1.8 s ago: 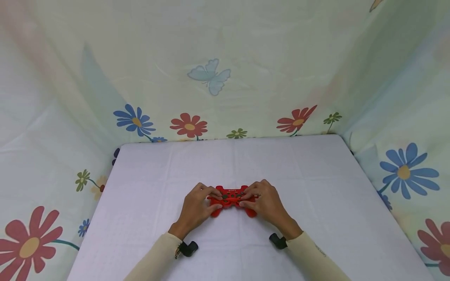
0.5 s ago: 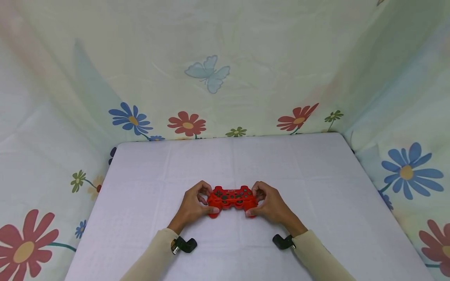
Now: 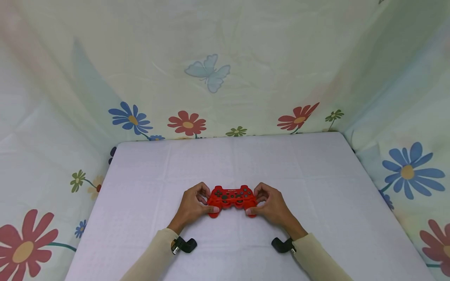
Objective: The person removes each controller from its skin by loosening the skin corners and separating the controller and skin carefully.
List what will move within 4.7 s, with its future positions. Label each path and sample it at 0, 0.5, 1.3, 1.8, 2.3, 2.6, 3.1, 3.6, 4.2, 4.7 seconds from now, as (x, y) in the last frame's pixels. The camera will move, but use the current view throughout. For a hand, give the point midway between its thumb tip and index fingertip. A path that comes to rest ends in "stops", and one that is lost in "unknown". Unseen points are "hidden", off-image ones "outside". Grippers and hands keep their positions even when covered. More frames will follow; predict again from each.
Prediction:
red game controller: (231, 196) (232, 196) (232, 194) (231, 193) (231, 193) (231, 193) (231, 192) (231, 190) (229, 188) (230, 186)
left hand: (224, 202) (225, 205) (224, 206) (223, 207) (224, 209) (223, 210) (224, 212) (224, 206) stops

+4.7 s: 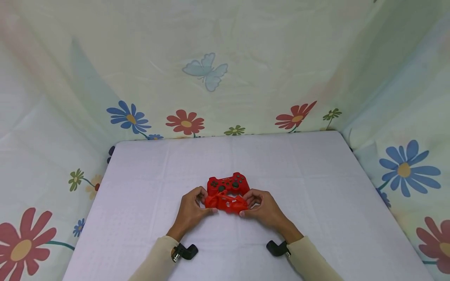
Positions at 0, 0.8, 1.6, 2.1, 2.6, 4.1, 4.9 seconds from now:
left hand: (223, 205) (219, 197) (227, 187) (228, 185) (228, 187) (228, 189) (230, 186)
right hand: (250, 207) (249, 196) (235, 189) (235, 191) (236, 187) (240, 186) (240, 188)

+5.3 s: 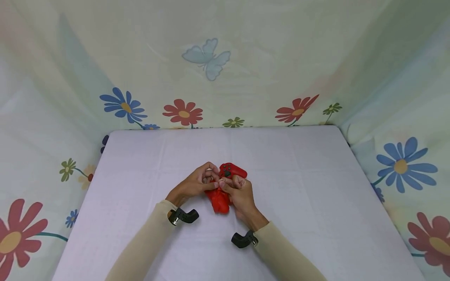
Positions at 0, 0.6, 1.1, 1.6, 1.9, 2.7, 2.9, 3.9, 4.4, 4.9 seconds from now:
left hand: (229, 179) (229, 180) (227, 181) (231, 186) (232, 189) (220, 201) (220, 203) (217, 189) (220, 190) (224, 195)
right hand: (238, 185) (236, 186) (235, 187) (235, 189) (237, 191) (248, 181) (248, 181) (247, 185) stops

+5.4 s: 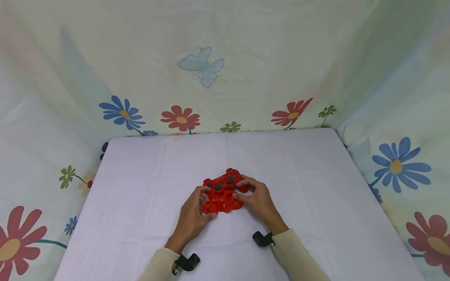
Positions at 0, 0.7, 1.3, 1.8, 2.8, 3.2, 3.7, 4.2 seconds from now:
left hand: (224, 202) (219, 200) (215, 190) (217, 200) (233, 199) (240, 198) (233, 188) (236, 189)
right hand: (245, 191) (245, 192) (245, 191) (246, 197) (244, 201) (243, 200) (247, 200) (248, 200)

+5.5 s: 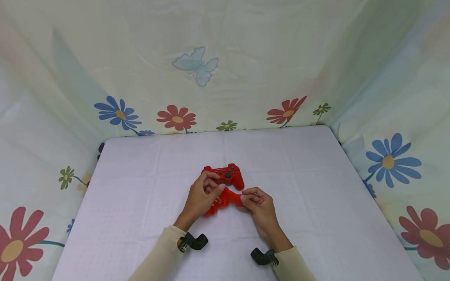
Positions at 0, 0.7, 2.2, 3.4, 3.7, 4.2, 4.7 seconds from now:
left hand: (232, 182) (228, 181) (210, 203) (210, 199) (210, 202) (207, 204) (207, 196)
right hand: (251, 194) (248, 193) (223, 196) (213, 195) (214, 191) (224, 186) (248, 195)

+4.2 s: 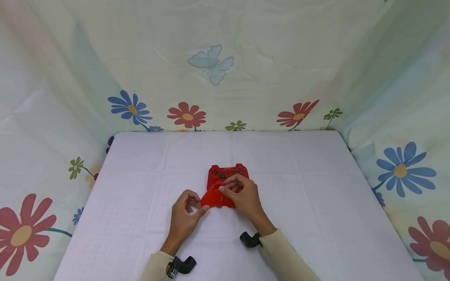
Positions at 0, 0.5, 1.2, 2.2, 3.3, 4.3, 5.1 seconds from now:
red silicone controller skin: (221, 196) (227, 196) (226, 197) (199, 183) (167, 173) stops
left hand: (214, 202) (215, 195) (219, 194) (190, 184) (159, 173) (159, 173) (181, 167)
right hand: (232, 186) (255, 196) (252, 202) (229, 190) (192, 177) (192, 179) (207, 173)

